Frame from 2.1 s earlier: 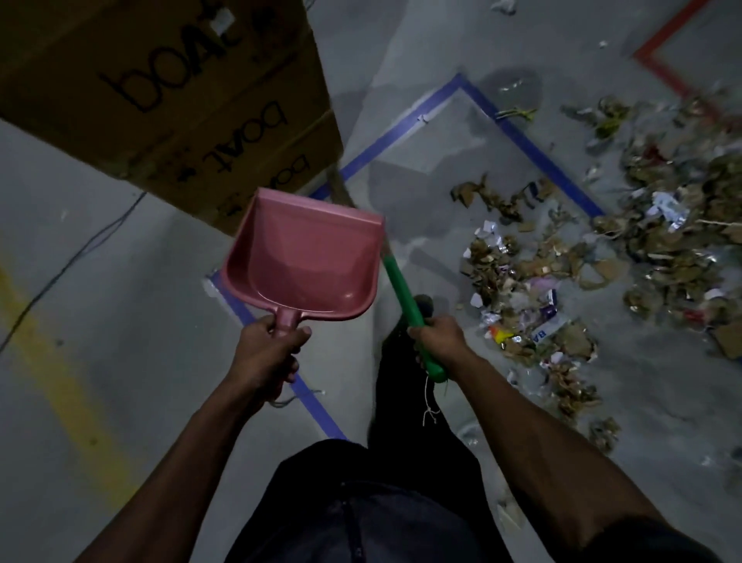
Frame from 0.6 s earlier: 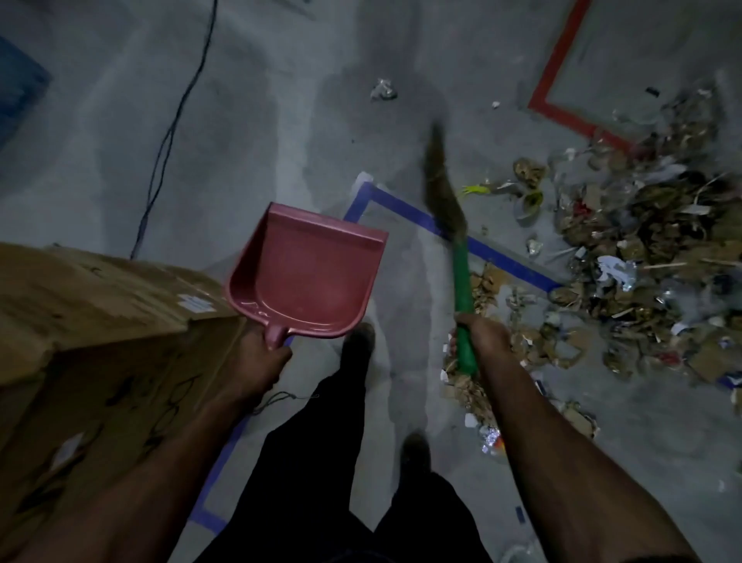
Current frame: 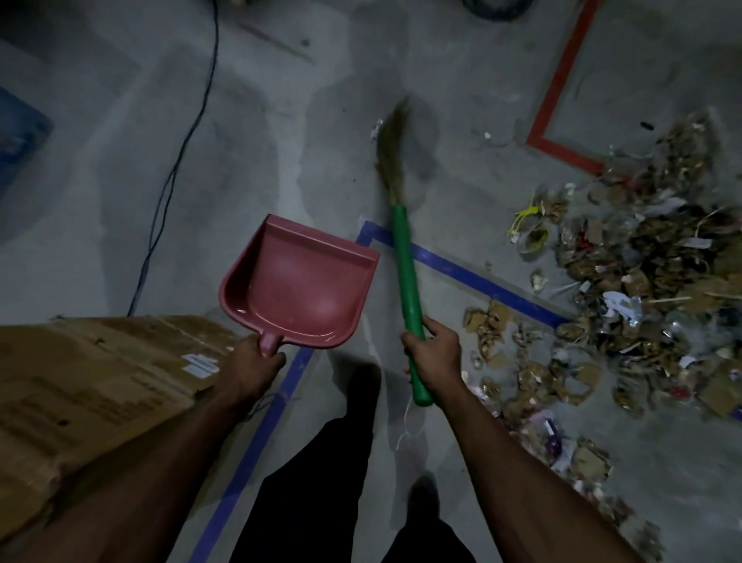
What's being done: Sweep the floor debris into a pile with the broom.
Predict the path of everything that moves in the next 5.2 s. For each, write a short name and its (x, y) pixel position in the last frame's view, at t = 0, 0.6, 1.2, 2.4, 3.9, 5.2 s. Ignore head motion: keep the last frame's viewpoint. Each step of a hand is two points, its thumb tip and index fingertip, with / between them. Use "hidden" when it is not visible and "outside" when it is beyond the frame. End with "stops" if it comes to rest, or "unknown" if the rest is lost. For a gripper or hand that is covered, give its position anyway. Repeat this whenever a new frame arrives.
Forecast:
pink plastic dustpan: (300, 283) (301, 273) (302, 333) (282, 544) (471, 366) outside
green-handled grass broom: (403, 244) (475, 225) (445, 294) (412, 456) (659, 498) outside
left hand: (281, 354)/(273, 357) (291, 334)/(284, 341) (285, 389)/(275, 388) outside (423, 424)/(423, 434) outside
right hand: (405, 335)/(413, 309) (455, 268)/(456, 272) (441, 375)/(442, 374) (426, 512)/(428, 514) outside outside

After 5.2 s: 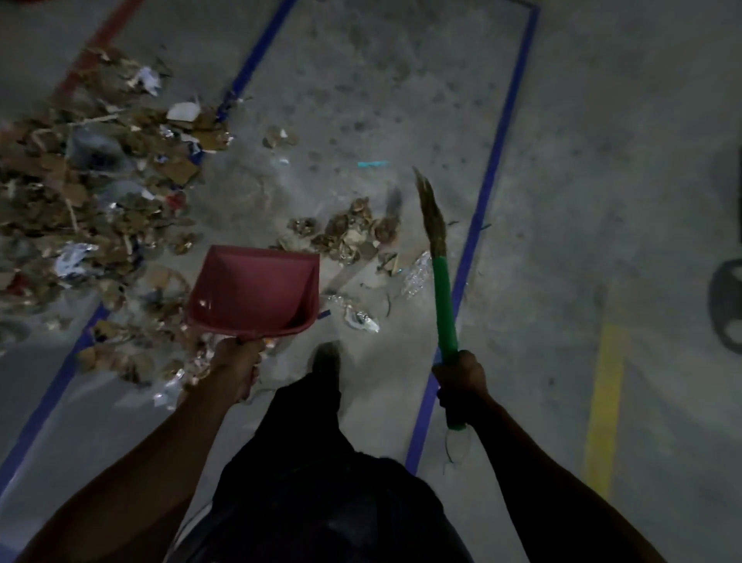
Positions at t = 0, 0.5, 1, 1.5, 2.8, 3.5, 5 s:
pink plastic dustpan: (255, 291) (319, 211) (351, 212) (356, 214) (276, 317) (215, 345) (221, 221)
green-handled grass broom: (443, 284) (510, 240) (449, 225) (485, 219) (419, 335) (300, 295) (314, 142)
pile of cardboard, paper and plastic scraps: (87, 203) (87, 203) (87, 203) (87, 203) (87, 203) (105, 231) (113, 131)
left hand: (262, 346)/(265, 352) (317, 263)/(310, 265) (358, 259)/(360, 260) (364, 264)/(367, 263) (275, 372)/(275, 376) (233, 398)/(235, 401) (249, 256)/(252, 257)
right hand: (439, 368)/(445, 367) (489, 291)/(489, 293) (454, 274)/(456, 273) (488, 286)/(489, 288) (406, 380)/(413, 384) (332, 343)/(335, 334) (339, 188)/(344, 188)

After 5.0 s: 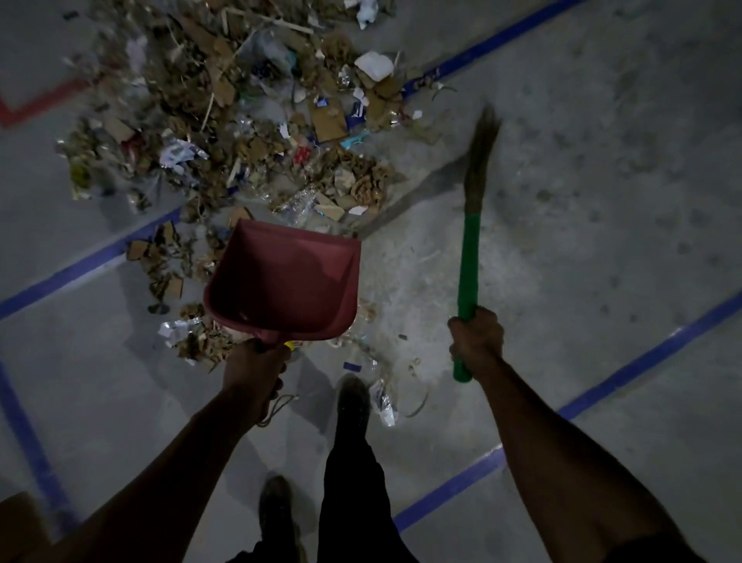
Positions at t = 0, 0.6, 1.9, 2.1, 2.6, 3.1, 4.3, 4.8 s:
pink plastic dustpan: (285, 283) (260, 273) (70, 326) (77, 332) (77, 432) (41, 514) outside outside
green-handled grass broom: (471, 241) (380, 182) (247, 305) (245, 355) outside (198, 550) outside (152, 439)
pile of cardboard, paper and plastic scraps: (232, 110) (226, 122) (167, 111) (172, 127) (172, 127) outside outside outside
left hand: (285, 349)/(285, 357) (275, 329)/(272, 339) (68, 404)/(73, 415) (59, 408)/(52, 416) (41, 508)/(34, 513) outside outside outside
right hand: (455, 322)/(463, 319) (385, 232)/(397, 222) (248, 405)/(262, 382) (216, 486)/(233, 453) outside outside outside (85, 517)/(114, 511)

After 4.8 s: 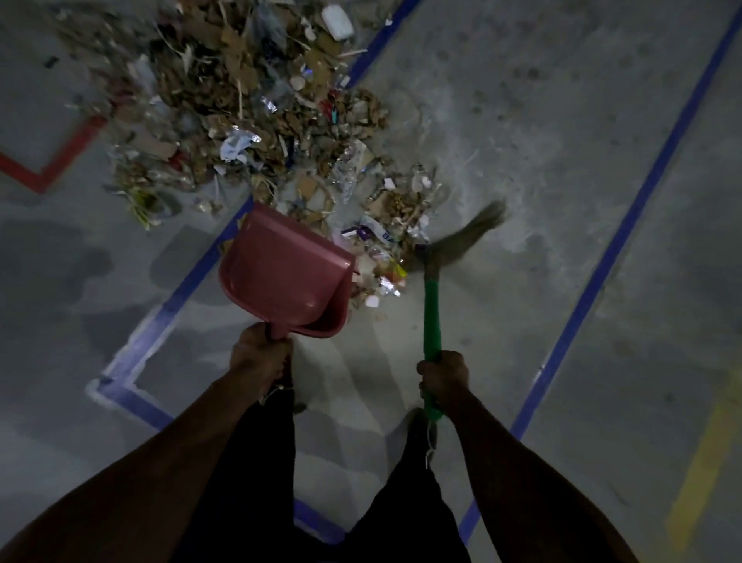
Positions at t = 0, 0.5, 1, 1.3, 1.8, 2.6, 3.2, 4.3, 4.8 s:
pink plastic dustpan: (288, 273) (188, 238) (183, 222) (177, 218) (167, 210) (322, 187) (341, 90) (611, 126) (674, 195)
green-handled grass broom: (431, 296) (296, 200) (338, 188) (284, 170) (270, 158) (508, 125) outside outside (609, 121)
pile of cardboard, paper and plastic scraps: (243, 99) (176, 64) (165, 48) (163, 50) outside (236, 75) stops
left hand: (288, 341)/(284, 341) (193, 298)/(192, 302) (185, 285)/(184, 288) (184, 279)/(182, 280) (178, 277)/(178, 279) (356, 243)/(360, 252) (376, 113)/(385, 130) (643, 114)/(652, 109) (703, 165)/(705, 166)
right hand: (419, 368)/(429, 364) (298, 252)/(309, 247) (337, 274)/(342, 263) (287, 221)/(301, 219) (285, 235)/(292, 224) (558, 213)/(573, 218) (539, 2)/outside outside (649, 63)/(631, 67)

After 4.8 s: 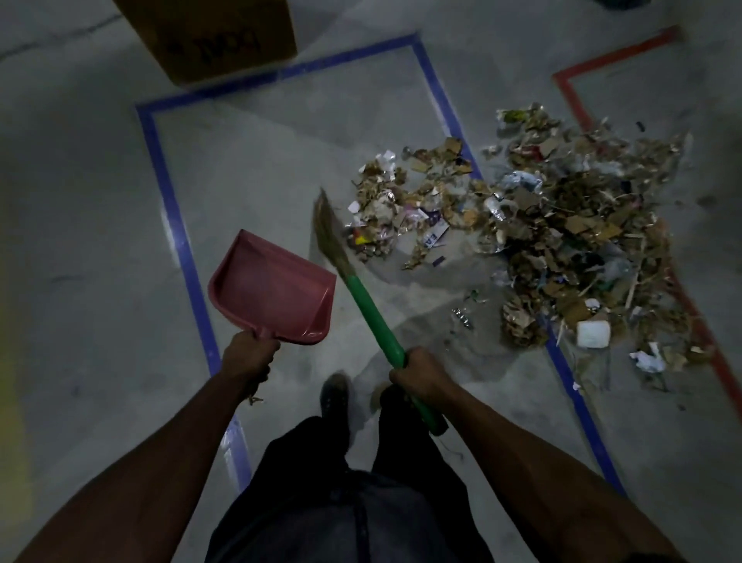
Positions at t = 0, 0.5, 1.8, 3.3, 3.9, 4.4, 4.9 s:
pink plastic dustpan: (274, 289) (274, 299) (394, 213) (322, 361) (338, 368) (385, 372) (478, 412)
green-handled grass broom: (366, 304) (396, 280) (514, 175) (434, 318) (447, 349) (512, 335) (607, 346)
pile of cardboard, paper and plastic scraps: (574, 226) (538, 226) (603, 165) (576, 259) (576, 259) (602, 274) (670, 281)
left hand: (275, 344)/(272, 346) (276, 354)/(275, 359) (402, 254)/(405, 262) (336, 412)/(338, 418) (349, 416)/(350, 426) (393, 421)/(395, 430) (495, 454)/(500, 468)
right hand: (391, 374)/(399, 373) (409, 330)/(414, 336) (502, 216)/(507, 218) (449, 369)/(454, 373) (467, 408)/(472, 415) (525, 398)/(525, 402) (625, 394)/(635, 400)

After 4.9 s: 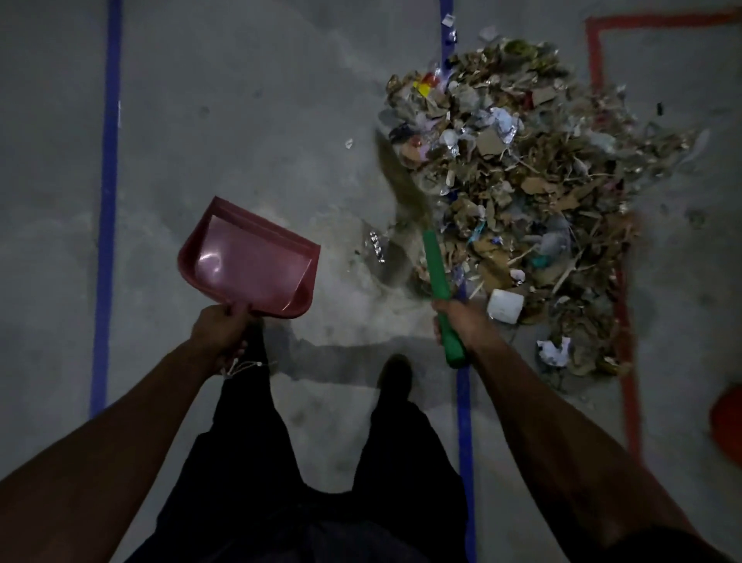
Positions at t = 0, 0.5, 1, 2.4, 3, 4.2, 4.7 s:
pink plastic dustpan: (250, 260) (282, 324) (268, 343) (250, 16) outside outside outside
green-handled grass broom: (432, 247) (413, 332) (452, 295) (379, 29) outside (534, 89) (494, 3)
pile of cardboard, paper and plastic scraps: (524, 186) (559, 206) (542, 226) (483, 18) outside (580, 76) (548, 17)
left hand: (253, 311)/(251, 326) (296, 386)/(293, 390) (285, 403)/(285, 406) (238, 64)/(236, 64) outside/(272, 0) (375, 9)/(369, 11) outside
right hand: (433, 307)/(438, 313) (444, 403)/(450, 411) (467, 360)/(472, 367) (360, 85)/(360, 85) (369, 52)/(367, 46) (507, 101)/(508, 99) (460, 27)/(457, 41)

